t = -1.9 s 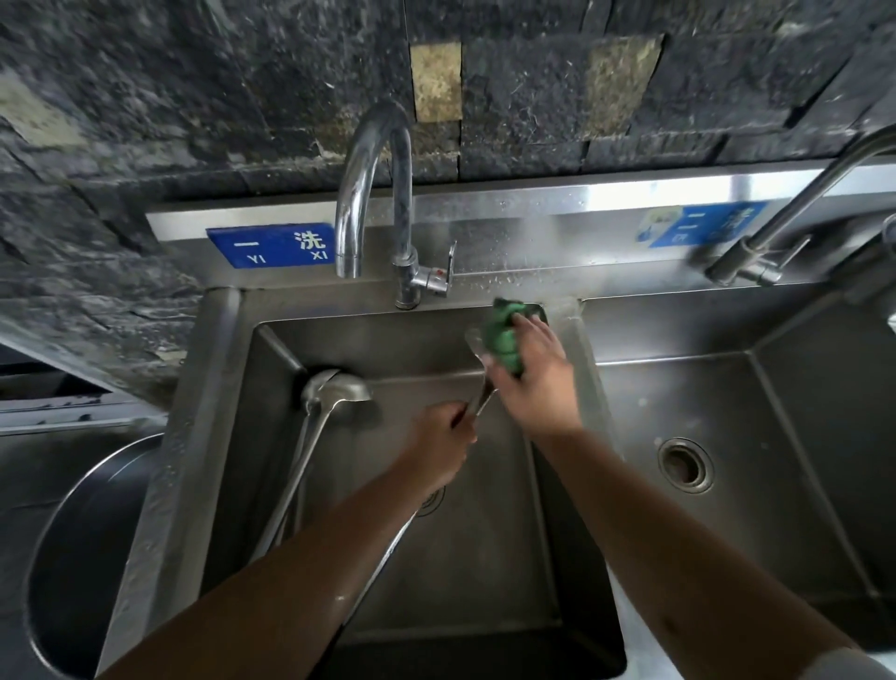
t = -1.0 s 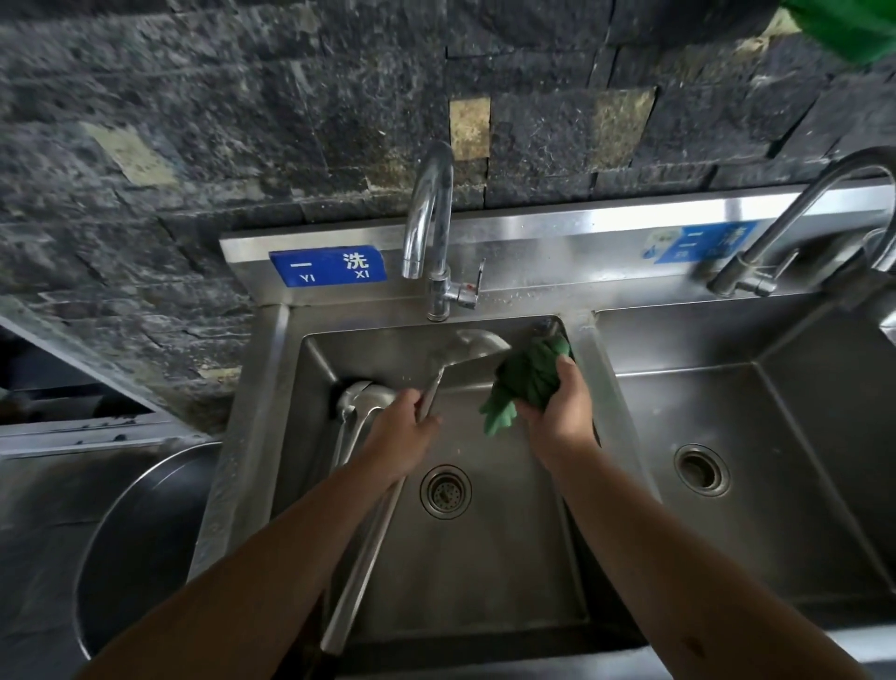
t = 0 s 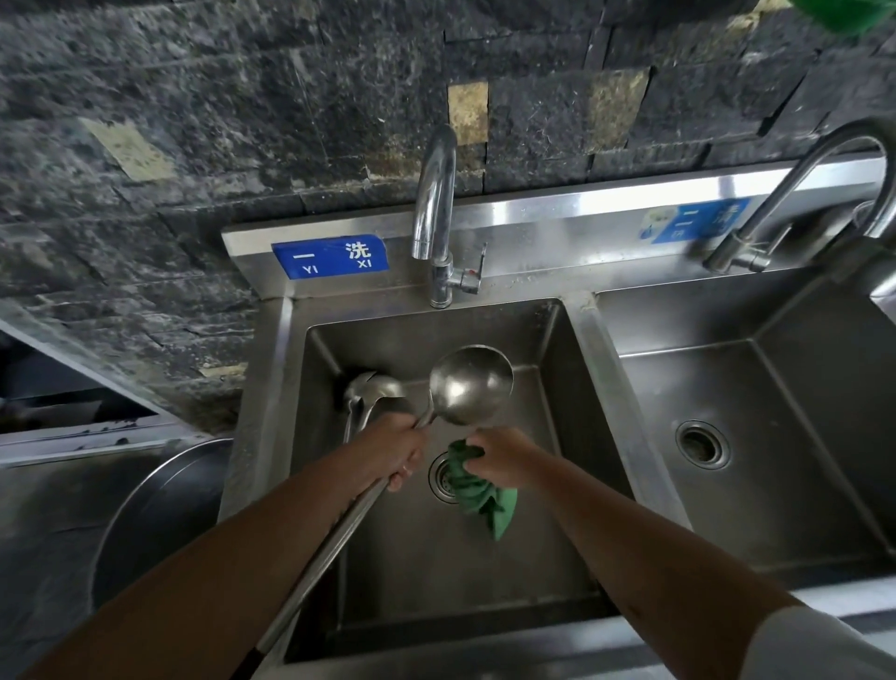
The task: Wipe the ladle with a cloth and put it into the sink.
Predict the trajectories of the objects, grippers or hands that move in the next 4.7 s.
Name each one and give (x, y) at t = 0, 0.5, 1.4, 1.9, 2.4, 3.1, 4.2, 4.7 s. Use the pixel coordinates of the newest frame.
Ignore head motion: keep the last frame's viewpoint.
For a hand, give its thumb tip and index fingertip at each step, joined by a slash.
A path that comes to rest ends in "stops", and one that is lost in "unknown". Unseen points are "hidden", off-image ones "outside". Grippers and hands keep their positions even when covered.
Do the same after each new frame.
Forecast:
steel ladle with dark wooden handle: (378, 484) (413, 474) (650, 427) (699, 416) (788, 435) (742, 460) (722, 462) (716, 443)
green cloth: (482, 487) (520, 450) (615, 416) (621, 428) stops
left hand: (432, 430)/(429, 442) (452, 411)/(462, 403) (620, 368)/(637, 357) (658, 341)/(668, 331) (734, 407)/(742, 405) (717, 452)/(725, 458) (724, 460)/(730, 482) (717, 453)/(735, 488)
right hand: (470, 462)/(472, 459) (524, 430)/(532, 413) (648, 439)/(637, 409) (679, 377)/(673, 400) (731, 415)/(733, 435) (711, 460)/(698, 471) (693, 482)/(681, 485) (693, 466)/(675, 488)

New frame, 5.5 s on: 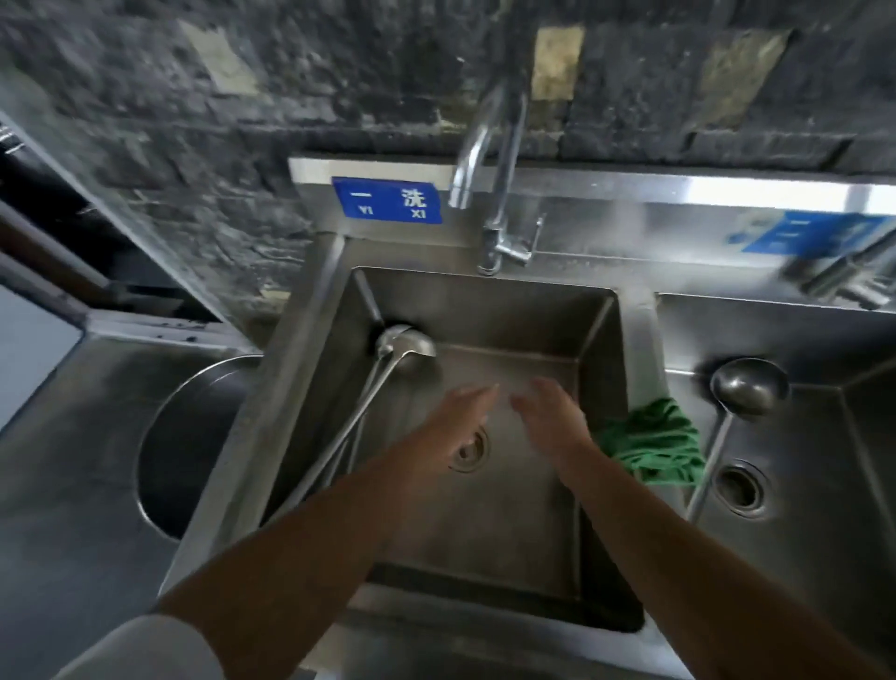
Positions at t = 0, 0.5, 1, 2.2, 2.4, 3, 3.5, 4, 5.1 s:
all-steel long ladle: (343, 432) (357, 427) (366, 444) (507, 467) (495, 474) (493, 462) (505, 468) (508, 469) (503, 474)
green cloth: (651, 443) (651, 443) (651, 443) (651, 443) (651, 443) (661, 349) (589, 332) (648, 337) (612, 336)
left hand: (492, 389)/(494, 392) (343, 429)/(337, 423) (353, 426)/(355, 437) (558, 418)/(568, 418) (556, 424)/(564, 428) (561, 406)/(570, 418) (580, 412)/(579, 426) (588, 396)/(595, 408) (597, 410)/(601, 432)
right hand: (511, 396)/(528, 383) (347, 434)/(340, 438) (358, 426)/(352, 426) (620, 431)/(622, 436) (610, 441)/(663, 401) (661, 362)/(677, 326) (573, 355)/(582, 327) (645, 353)/(652, 344) (606, 376)/(603, 348)

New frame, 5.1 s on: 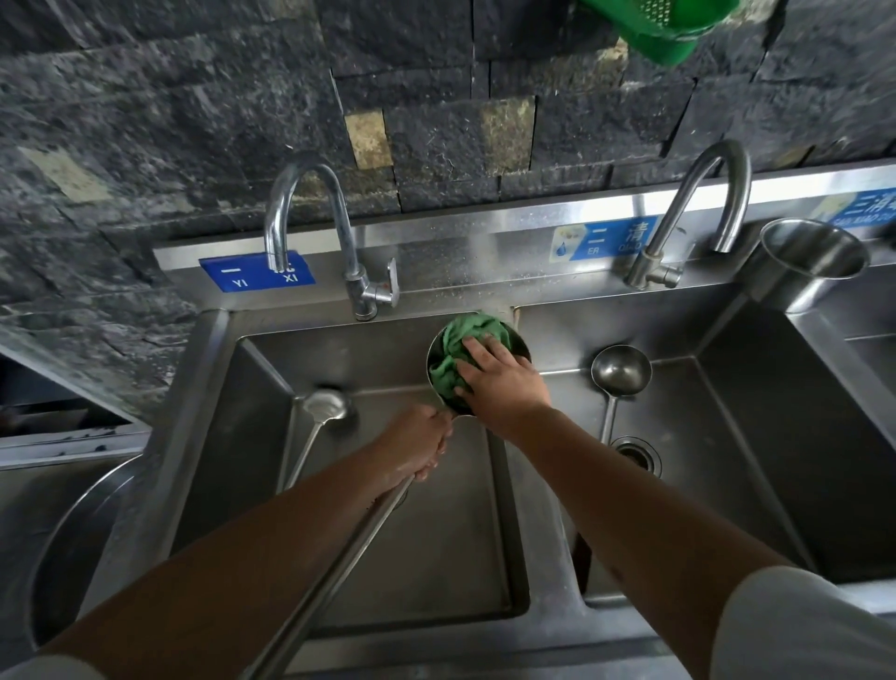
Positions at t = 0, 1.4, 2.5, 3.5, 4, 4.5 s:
all-steel long ladle: (392, 498) (392, 485) (620, 492) (603, 473) (609, 456) (609, 456)
green cloth: (468, 351) (511, 413) (518, 418) stops
left hand: (445, 417)/(449, 435) (448, 398)/(450, 412) (640, 480)/(646, 481) (615, 470)/(628, 495) (566, 422)/(573, 427) (281, 477)/(293, 476)
right hand: (456, 386)/(455, 362) (502, 425)/(544, 385) (628, 454)/(631, 447) (605, 465)/(581, 487) (561, 405)/(568, 400) (320, 461)/(321, 461)

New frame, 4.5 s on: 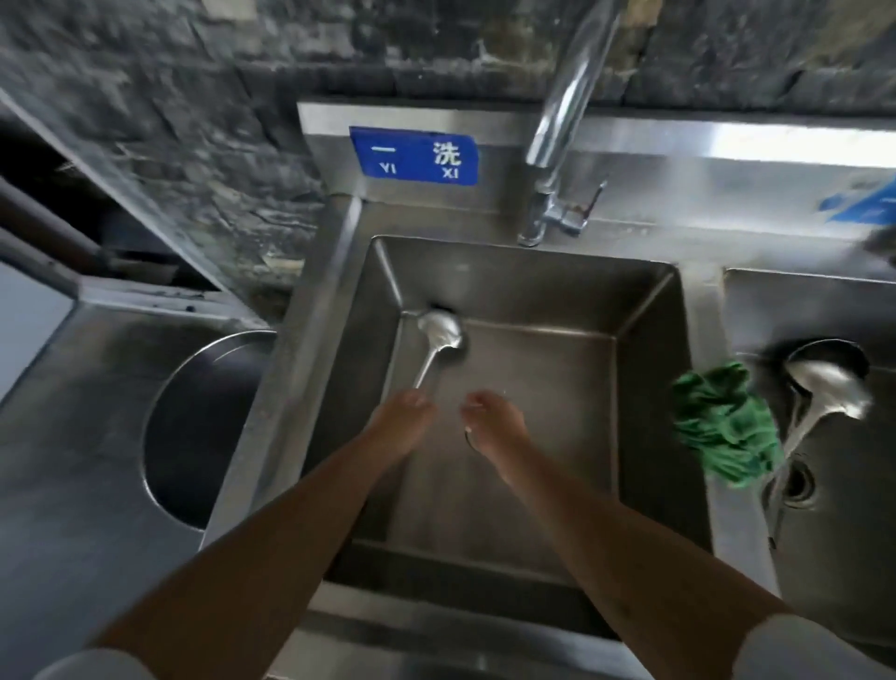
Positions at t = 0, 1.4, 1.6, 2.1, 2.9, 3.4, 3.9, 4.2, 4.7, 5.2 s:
steel ladle with light wooden handle: (409, 400) (462, 454) (499, 464) (524, 478) (552, 454) (529, 425) (540, 432) (548, 427) (532, 429) (553, 442)
green cloth: (725, 422) (725, 422) (725, 422) (707, 398) (648, 308) (647, 398) (676, 300) (623, 303) (717, 364) (706, 390)
left hand: (425, 418)/(438, 420) (483, 405)/(480, 425) (538, 379)/(540, 403) (597, 407)/(598, 424) (634, 382)/(645, 389) (608, 361)/(609, 378) (615, 387)/(629, 391) (619, 389)/(600, 407) (609, 361)/(608, 371) (622, 382)/(612, 396)
right hand: (465, 409)/(461, 406) (496, 406)/(498, 410) (518, 426)/(506, 418) (689, 430)/(715, 384) (629, 342)/(649, 297) (660, 399)/(650, 390) (676, 320)/(683, 300) (638, 309)/(644, 298) (746, 374)/(734, 359) (666, 436)/(692, 366)

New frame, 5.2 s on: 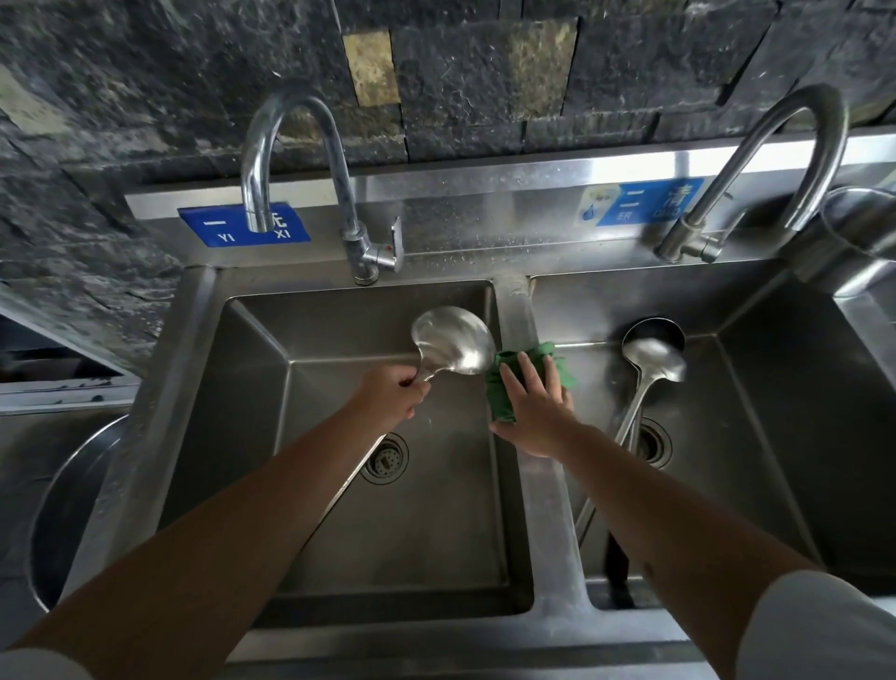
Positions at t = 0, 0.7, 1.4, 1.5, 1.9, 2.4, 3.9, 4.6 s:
steel ladle with dark wooden handle: (634, 437) (634, 437) (634, 437) (634, 437) (634, 437) (634, 437) (656, 450) (709, 440)
all-steel long ladle: (619, 442) (619, 442) (619, 442) (619, 442) (619, 442) (619, 442) (645, 449) (692, 455)
steel ladle with light wooden handle: (371, 451) (446, 451) (643, 457) (645, 455) (666, 448) (644, 443) (651, 442) (693, 443)
left hand: (421, 387)/(417, 400) (510, 365)/(511, 369) (666, 414)/(673, 421) (661, 419)/(672, 423) (677, 451)/(681, 446) (647, 457)/(656, 448) (672, 454)/(662, 437) (732, 454)/(726, 447)
right hand: (488, 426)/(502, 362) (532, 418)/(566, 371) (645, 431)/(628, 428) (649, 428)/(632, 427) (669, 411)/(658, 414) (648, 423)/(646, 424) (640, 422)/(639, 437) (698, 405)/(681, 425)

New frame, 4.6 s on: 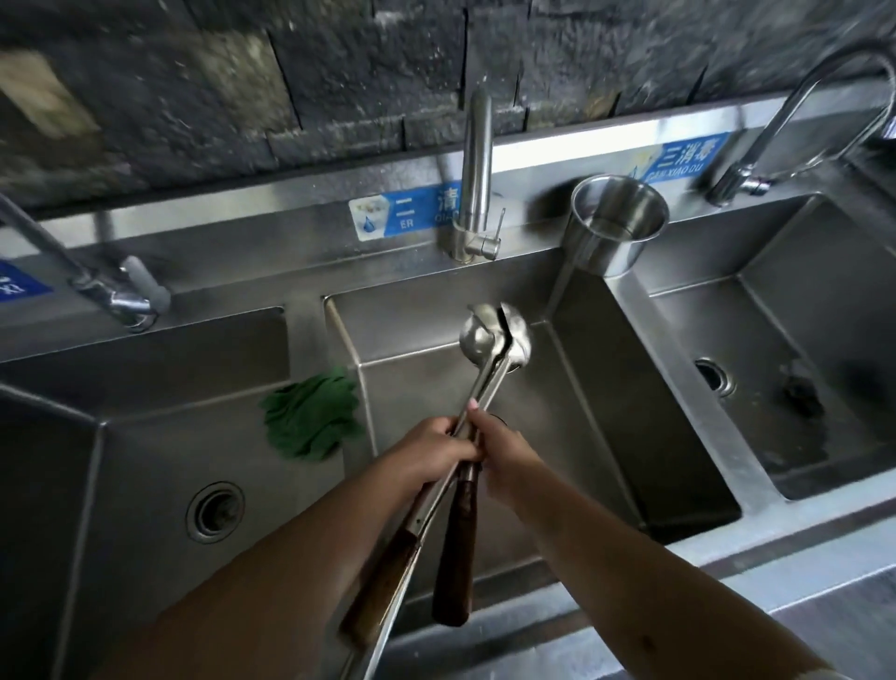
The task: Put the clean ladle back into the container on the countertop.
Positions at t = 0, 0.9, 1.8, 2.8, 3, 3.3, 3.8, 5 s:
steel ladle with dark wooden handle: (473, 442) outside hidden hidden hidden hidden hidden hidden
all-steel long ladle: (451, 463) outside hidden hidden hidden hidden hidden hidden
steel ladle with light wooden handle: (455, 449) outside hidden hidden hidden hidden hidden hidden
left hand: (480, 456)/(484, 447) outside unknown
right hand: (462, 409)/(450, 432) outside unknown

